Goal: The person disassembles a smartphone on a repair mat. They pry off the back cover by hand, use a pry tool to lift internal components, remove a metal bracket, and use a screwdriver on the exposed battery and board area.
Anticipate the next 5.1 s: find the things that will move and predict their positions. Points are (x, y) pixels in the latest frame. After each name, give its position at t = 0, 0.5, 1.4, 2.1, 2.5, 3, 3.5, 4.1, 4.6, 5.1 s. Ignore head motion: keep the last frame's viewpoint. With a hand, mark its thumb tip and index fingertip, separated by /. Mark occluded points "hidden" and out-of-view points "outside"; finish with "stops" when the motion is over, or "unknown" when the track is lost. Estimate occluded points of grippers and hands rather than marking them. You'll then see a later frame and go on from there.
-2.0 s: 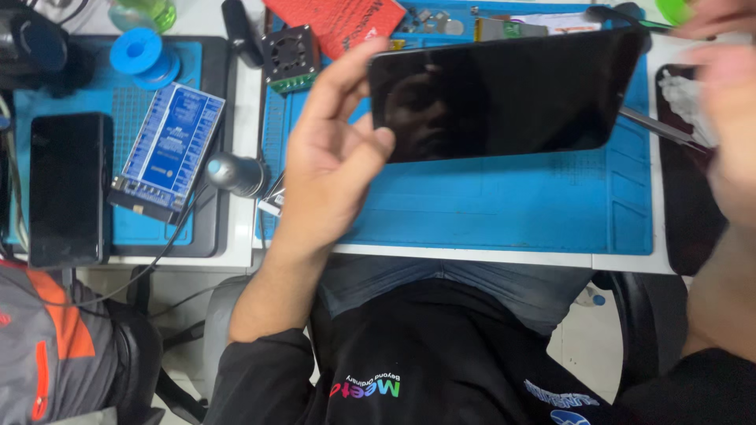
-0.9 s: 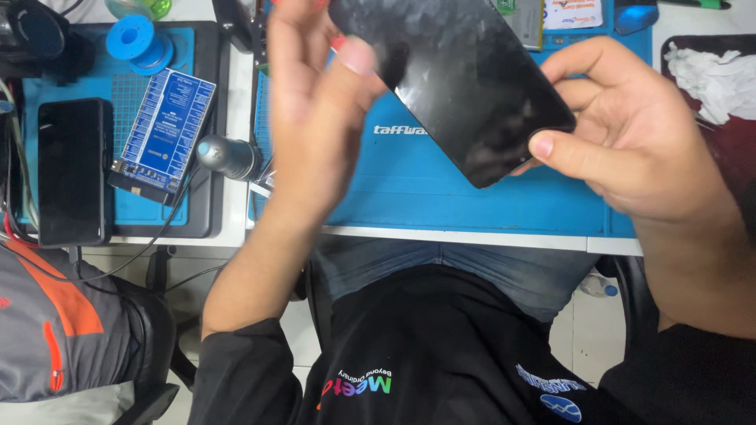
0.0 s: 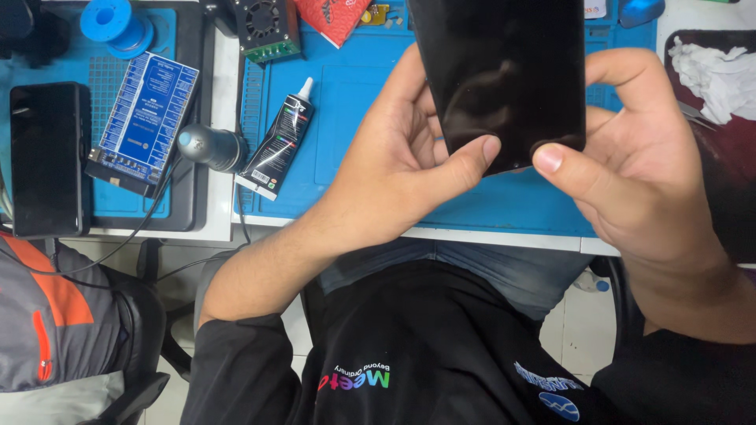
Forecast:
black smartphone with open back: (502, 65) (486, 62) (466, 67) (433, 89) (446, 103) (462, 125) (482, 150) (483, 159) (492, 176) (497, 157)
left hand: (486, 153)/(467, 30) (483, 149)/(451, 36) (459, 115)/(435, 34) (425, 49)/(403, 9) (447, 75)/(423, 20) (467, 111)/(451, 51) (486, 143)/(477, 70) (490, 153)/(485, 82) (497, 181)/(499, 110) (497, 183)/(509, 111)
right hand: (545, 156)/(561, 79) (526, 147)/(551, 75) (520, 155)/(527, 104) (505, 179)/(508, 147) (504, 178)/(519, 181) (509, 181)/(514, 123) (530, 150)/(541, 164) (564, 154)/(587, 61) (561, 130)/(556, 116) (560, 130)/(549, 103)

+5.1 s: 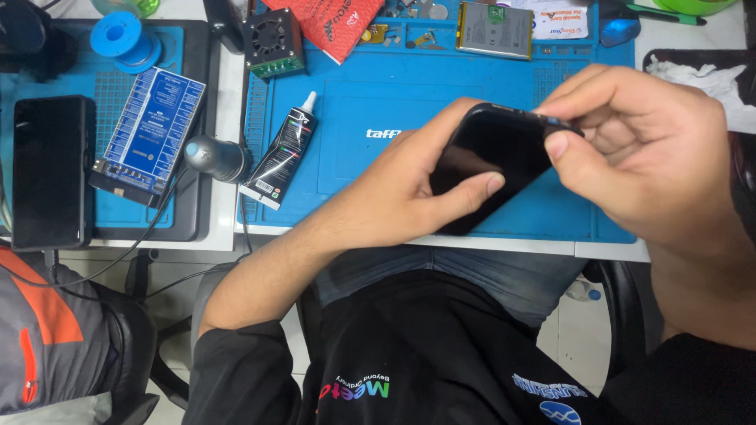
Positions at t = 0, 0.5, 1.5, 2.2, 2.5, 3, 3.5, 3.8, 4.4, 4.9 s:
black smartphone with open back: (494, 165) (477, 149) (479, 120) (422, 91) (424, 99) (434, 102) (450, 110) (461, 117) (476, 125) (491, 143)
left hand: (494, 189)/(504, 122) (465, 129)/(469, 106) (325, 49)/(347, 5) (450, 106)/(410, 69) (455, 106)/(403, 71) (469, 119)/(421, 61) (477, 129)/(436, 66) (487, 142)/(450, 73) (499, 164)/(462, 81) (507, 194)/(473, 96)
right hand: (552, 139)/(541, 114) (528, 135)/(525, 112) (597, 110)/(617, 98) (495, 180)/(533, 141) (520, 182)/(533, 163) (514, 188)/(519, 174) (512, 190)/(525, 203) (515, 181)/(527, 189) (528, 174)/(550, 191) (542, 154)/(531, 160)

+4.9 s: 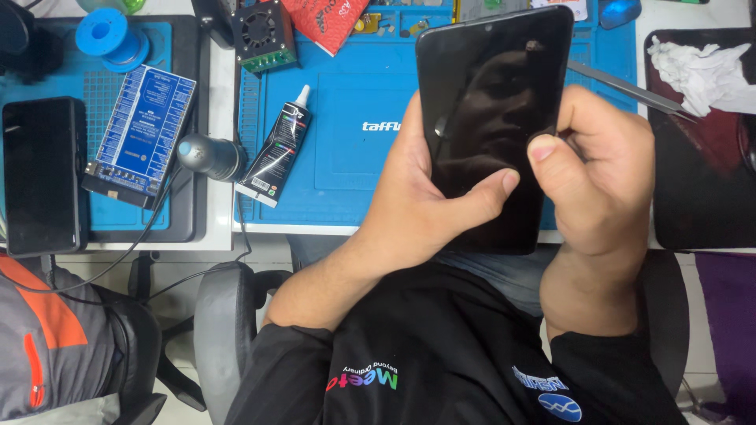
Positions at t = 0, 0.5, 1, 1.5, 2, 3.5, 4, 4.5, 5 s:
black smartphone with open back: (490, 132) (495, 151) (499, 170) (514, 183) (519, 186) (512, 162) (523, 155) (518, 152) (484, 151)
left hand: (507, 185)/(470, 85) (509, 203)/(481, 105) (507, 218)/(487, 120) (508, 236)/(498, 128) (511, 242)/(508, 141) (499, 206)/(496, 133) (507, 208)/(507, 128) (501, 203)/(502, 132) (490, 198)/(478, 93)
right hand: (542, 142)/(531, 149) (550, 128)/(565, 179) (564, 118)/(570, 165) (588, 136)/(581, 115) (574, 146)/(561, 128) (516, 150)/(540, 98) (519, 129)/(525, 106) (512, 136)/(529, 113) (579, 115)/(542, 60)

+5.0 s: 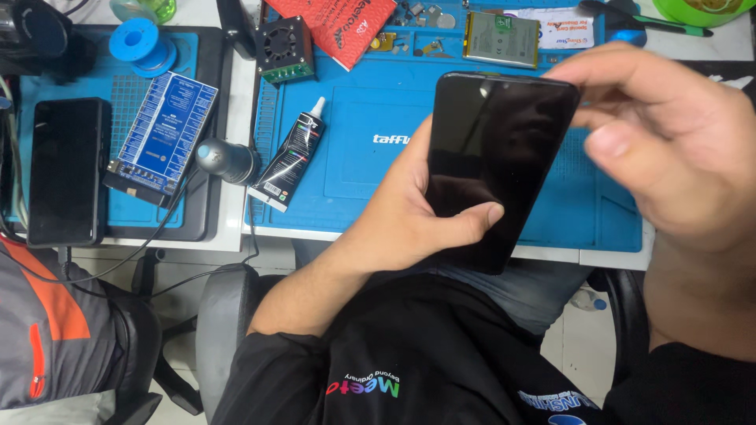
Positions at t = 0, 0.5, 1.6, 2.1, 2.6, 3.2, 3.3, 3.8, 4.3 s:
black smartphone with open back: (490, 168) (503, 177) (439, 191) (465, 176) (465, 115) (464, 94) (469, 99) (467, 117) (464, 118)
left hand: (495, 213)/(487, 111) (499, 228)/(491, 127) (464, 241)/(460, 217) (463, 234)/(457, 115) (374, 95)/(402, 72) (383, 111)/(376, 83) (387, 115)/(382, 86) (404, 130)/(398, 104) (394, 126)/(387, 96)
right hand: (583, 137)/(549, 83) (538, 146)/(532, 107) (513, 275)/(437, 184) (489, 280)/(457, 220) (510, 187)/(530, 75) (476, 161)/(499, 126) (454, 157)/(467, 124) (440, 156)/(432, 129) (437, 159)/(451, 144)

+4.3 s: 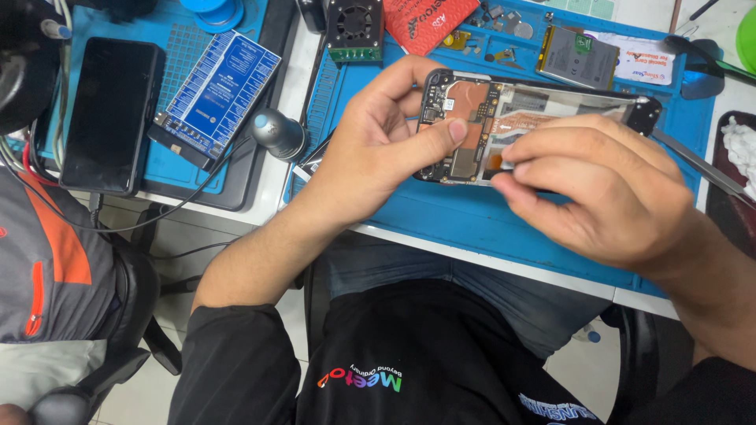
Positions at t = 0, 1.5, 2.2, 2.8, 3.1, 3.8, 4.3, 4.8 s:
black smartphone with open back: (534, 136) (529, 138) (518, 137) (511, 137) (509, 139) (505, 136) (510, 135) (513, 113)
left hand: (456, 130)/(453, 98) (464, 137)/(461, 110) (457, 131)/(453, 104) (449, 128)/(446, 102) (449, 127)/(446, 100) (446, 124)/(443, 93) (461, 154)/(446, 88) (438, 143)/(412, 64)
right hand: (495, 172)/(520, 161) (490, 173)/(497, 153) (501, 191)/(489, 156) (494, 196)/(482, 159) (493, 197)/(479, 161) (490, 184)/(468, 162) (500, 199)/(509, 151) (703, 182)/(690, 172)

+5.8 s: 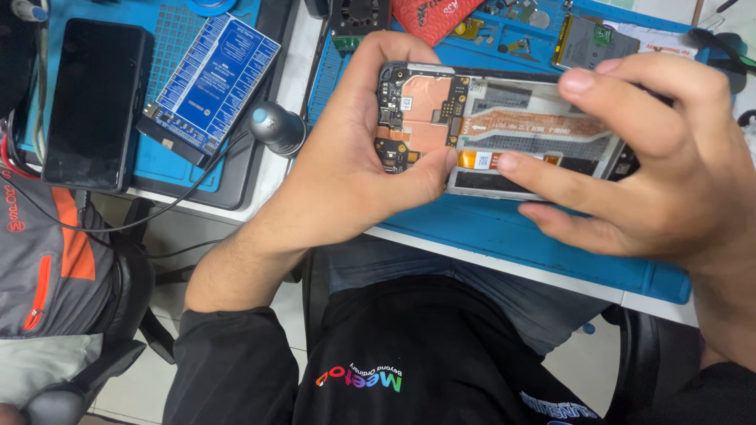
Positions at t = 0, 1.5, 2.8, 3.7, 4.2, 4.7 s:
black smartphone with open back: (514, 135) (537, 98) (517, 220) (503, 220) (497, 222) (499, 214)
metal tweezers: hidden hidden hidden (693, 173) (693, 98) (699, 141)
left hand: (449, 162)/(430, 73) (459, 145)/(425, 85) (497, 175)/(535, 156) (488, 187)/(515, 170) (483, 185)/(513, 168) (469, 179)/(511, 152)
right hand: (529, 185)/(506, 163) (705, 84)/(693, 61) outside (648, 192)/(656, 158) (631, 131)/(648, 103) (652, 154)/(660, 116)

